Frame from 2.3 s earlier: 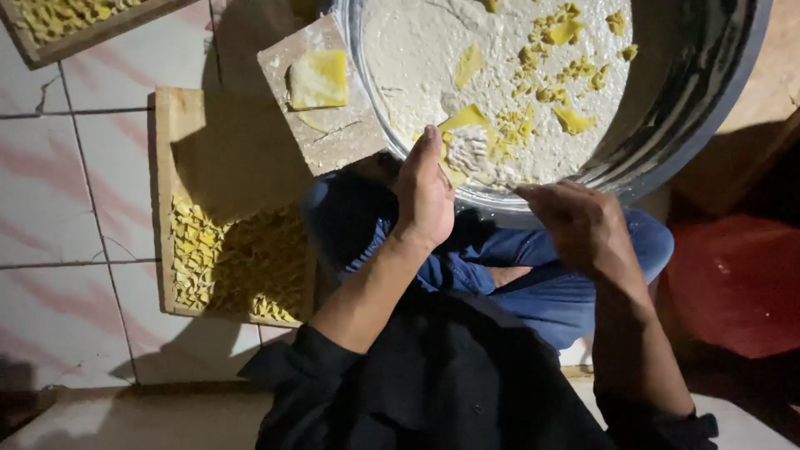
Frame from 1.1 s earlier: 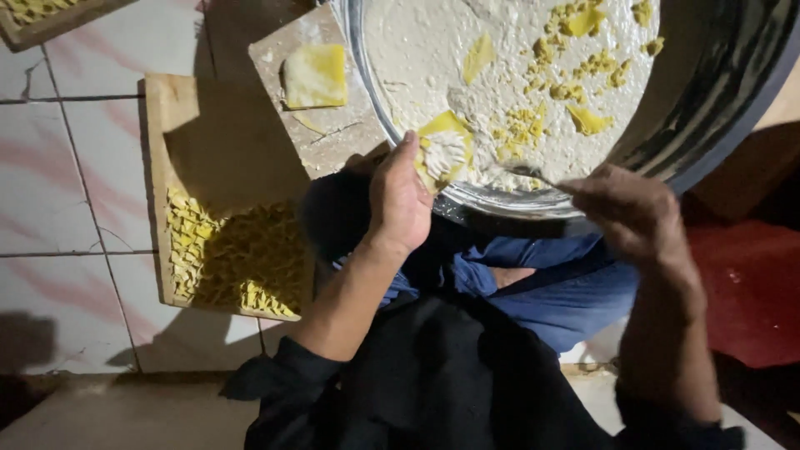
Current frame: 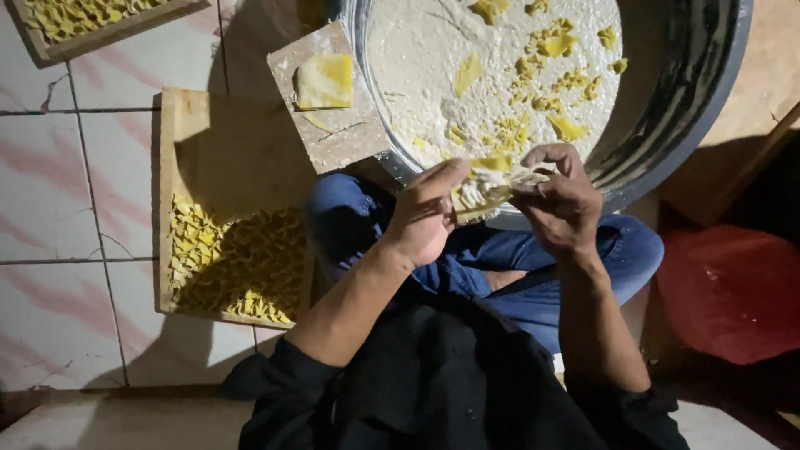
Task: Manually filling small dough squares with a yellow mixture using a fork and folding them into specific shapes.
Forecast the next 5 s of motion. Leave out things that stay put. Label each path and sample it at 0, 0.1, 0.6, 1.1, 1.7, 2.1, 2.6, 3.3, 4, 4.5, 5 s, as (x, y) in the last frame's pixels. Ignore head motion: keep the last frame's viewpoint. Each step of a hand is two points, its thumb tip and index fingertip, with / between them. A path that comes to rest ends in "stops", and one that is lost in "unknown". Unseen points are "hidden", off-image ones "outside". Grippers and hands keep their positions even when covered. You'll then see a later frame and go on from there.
metal fork: (540, 179) (544, 181) (568, 184) (563, 184) (532, 157) (492, 158) (539, 151) (534, 140) (528, 145) (528, 148) (526, 158)
yellow dough square: (482, 188) (491, 192) (521, 194) (500, 197) (488, 201) (336, 196) (236, 193) hidden hidden hidden hidden
yellow dough square: (325, 81) (325, 81) (325, 81) (325, 81) (325, 81) (325, 81) (325, 81) (325, 81) (312, 76) (266, 66) (356, 106)
left hand: (465, 161)/(480, 164) (480, 175)/(490, 171) (501, 194)/(502, 188) (490, 196)/(484, 195) (486, 200)/(480, 185) (461, 207)/(479, 196) (235, 194)/(235, 190) (237, 151)/(234, 140) (313, 72)/(314, 77) (245, 66)/(252, 50) (324, 90)/(333, 74)
right hand: (508, 190)/(517, 188) (508, 196)/(520, 194) (533, 201)/(538, 200) (501, 197)/(527, 177) (497, 201)/(526, 156) (473, 207)/(500, 159) (520, 172)/(540, 144) (517, 177)/(535, 152) (520, 181)/(530, 161) (541, 176)/(531, 154) (567, 192)/(550, 199)

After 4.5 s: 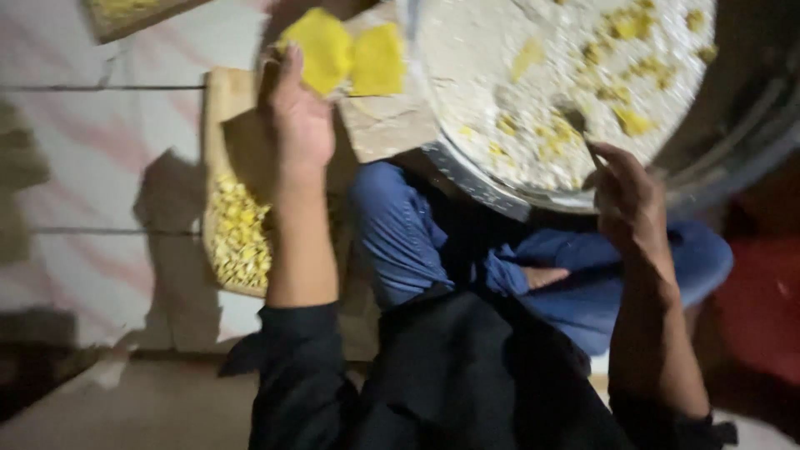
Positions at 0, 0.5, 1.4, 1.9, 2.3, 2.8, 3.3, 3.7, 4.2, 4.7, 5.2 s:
metal fork: (589, 144) (585, 155) (579, 176) (569, 171) (596, 175) (571, 183) (556, 176) (582, 180) (572, 182) (556, 193) (544, 201)
yellow dough square: (316, 50) (409, 96) (491, 131) (521, 127) (496, 130) (480, 131) (506, 148) (517, 172) (512, 159) (505, 153) (503, 148)
left hand: (296, 50)/(303, 33) (378, 80)/(386, 60) (460, 118)/(480, 118) (492, 109)/(516, 114) (473, 116)/(490, 127) (455, 117)/(471, 118) (469, 127)/(496, 120) (509, 151)/(525, 141) (489, 142)/(511, 156) (480, 139)/(503, 138) (465, 136)/(486, 125)
right hand: (601, 175)/(591, 151) (627, 193)/(605, 198) (601, 209)/(591, 187) (588, 210)/(583, 176) (638, 175)/(610, 177) (590, 193)/(579, 185) (570, 210)/(573, 188) (610, 189)/(599, 183) (602, 205)/(592, 192) (577, 218)/(563, 204) (567, 226)/(560, 211)

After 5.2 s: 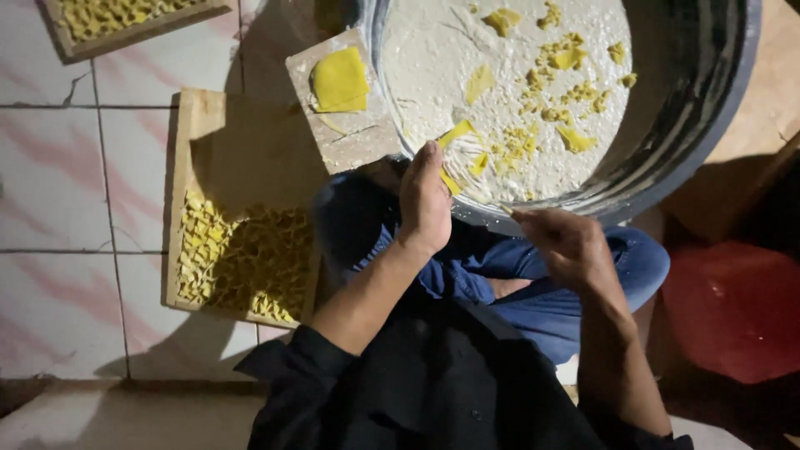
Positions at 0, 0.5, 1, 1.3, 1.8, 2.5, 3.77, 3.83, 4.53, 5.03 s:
metal fork: (500, 205) (540, 187) (588, 180) (582, 186) (582, 209) (544, 152) (548, 153) (547, 154) (560, 206) (608, 192)
yellow dough square: (461, 157) (483, 185) (511, 189) (527, 194) (509, 203) (495, 207) (239, 203) (238, 202) hidden hidden
left hand: (426, 146)/(446, 138) (467, 158)/(480, 162) (501, 224)/(491, 171) (513, 204)/(510, 194) (498, 201)/(498, 203) (492, 202)/(509, 192) (239, 211)/(236, 207) (241, 213)/(237, 209) (362, 95)/(349, 80) (326, 77)/(329, 78)
right hand: (521, 226)/(515, 213) (512, 199)/(530, 206) (533, 201)/(555, 178) (537, 200)/(551, 200) (510, 204)/(524, 223) (507, 203)/(550, 151) (537, 182)/(534, 169) (535, 181)/(533, 169) (603, 172)/(586, 160) (657, 178)/(641, 154)

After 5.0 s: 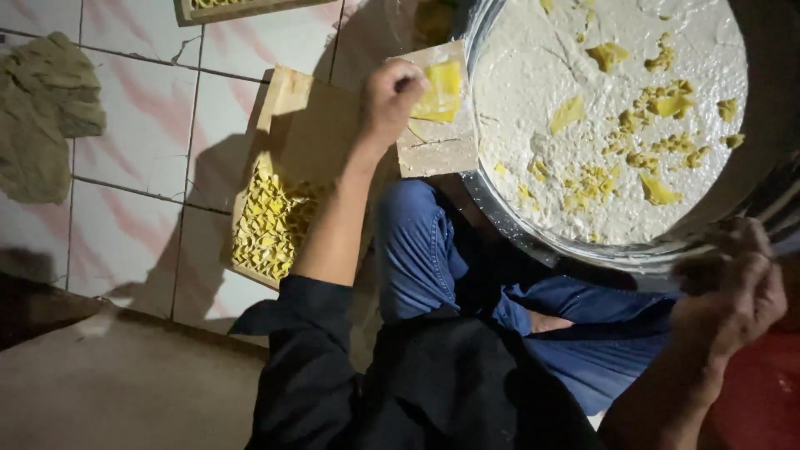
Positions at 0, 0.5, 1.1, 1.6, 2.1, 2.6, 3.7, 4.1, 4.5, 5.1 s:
metal fork: (694, 254) (607, 234) (590, 232) (605, 224) (589, 195) (600, 219) (596, 221) (590, 223) (584, 224) (576, 225)
yellow dough square: (430, 87) (441, 110) (501, 156) (510, 165) (538, 156) (551, 168) (521, 154) (519, 160) stops
left hand: (422, 81)/(425, 83) (434, 101)/(434, 91) (492, 135)/(495, 143) (494, 146)/(504, 151) (512, 138)/(532, 139) (522, 152)/(540, 162) (499, 138)/(518, 136) (495, 143)/(507, 140) (501, 145)/(511, 140) (503, 145)/(508, 142)
right hand: (757, 252)/(741, 222) (639, 259)/(622, 243) (608, 245)/(599, 248) (627, 249)/(613, 230) (602, 256)/(606, 231) (621, 250)/(609, 232) (616, 241)/(608, 227) (599, 224)/(588, 228) (585, 214)/(572, 220) (601, 223)/(599, 235)

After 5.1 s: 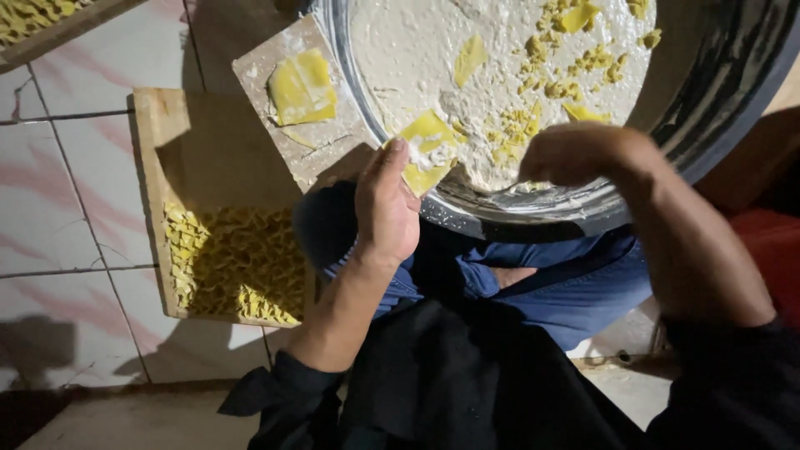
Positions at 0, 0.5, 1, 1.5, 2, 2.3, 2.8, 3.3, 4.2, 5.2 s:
metal fork: (512, 185) (520, 187) (529, 191) (530, 183) (533, 178) (530, 177) (521, 196) (528, 198) (546, 197) (509, 218)
yellow dough square: (426, 151) (422, 154) (417, 151) (421, 156) (421, 160) (427, 159) (438, 160) (432, 162) (465, 156) (464, 165)
left hand: (398, 141)/(407, 131) (397, 141)/(410, 132) (393, 144)/(402, 133) (400, 150)/(420, 143) (402, 155)/(412, 144) (406, 151)/(417, 144) (417, 153)/(428, 146) (412, 153)/(422, 144) (432, 145)/(454, 135) (434, 161)/(467, 140)
right hand: (537, 176)/(538, 188) (549, 179)/(540, 186) (553, 188)/(546, 193) (569, 183)/(538, 178) (565, 188)/(562, 195) (563, 184)/(557, 192) (551, 194)/(548, 199) (549, 200)/(540, 201) (556, 235)/(555, 213) (536, 248)/(524, 237)

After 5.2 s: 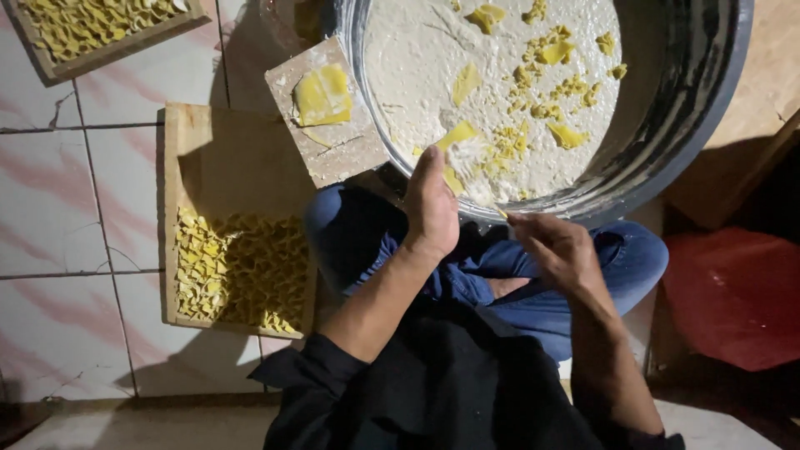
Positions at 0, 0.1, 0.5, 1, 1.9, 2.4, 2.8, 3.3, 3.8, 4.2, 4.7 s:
metal fork: (499, 209) (511, 222) (540, 194) (527, 198) (523, 198) (543, 193) (557, 177) (576, 188) (586, 197) (586, 187) (546, 163)
yellow dough square: (459, 156) (450, 151) (448, 159) (445, 154) (449, 155) (468, 162) (473, 177) (502, 207) (530, 209) (519, 211) (491, 202)
left hand: (432, 149)/(461, 137) (421, 143)/(445, 128) (428, 145)/(447, 141) (424, 143)/(441, 138) (419, 146)/(445, 136) (437, 156)/(460, 144) (443, 157)/(469, 150) (500, 197)/(506, 192) (512, 217)/(513, 204) (506, 212)/(504, 209) (476, 204)/(469, 200)
right hand: (523, 235)/(512, 227) (538, 233)/(526, 221) (580, 198)/(555, 200) (547, 198)/(536, 196) (536, 231)/(532, 210) (558, 223)/(552, 211) (538, 204)/(545, 193) (520, 212)/(536, 206) (544, 230)/(553, 207) (526, 220)/(565, 208) (507, 207)/(536, 160)

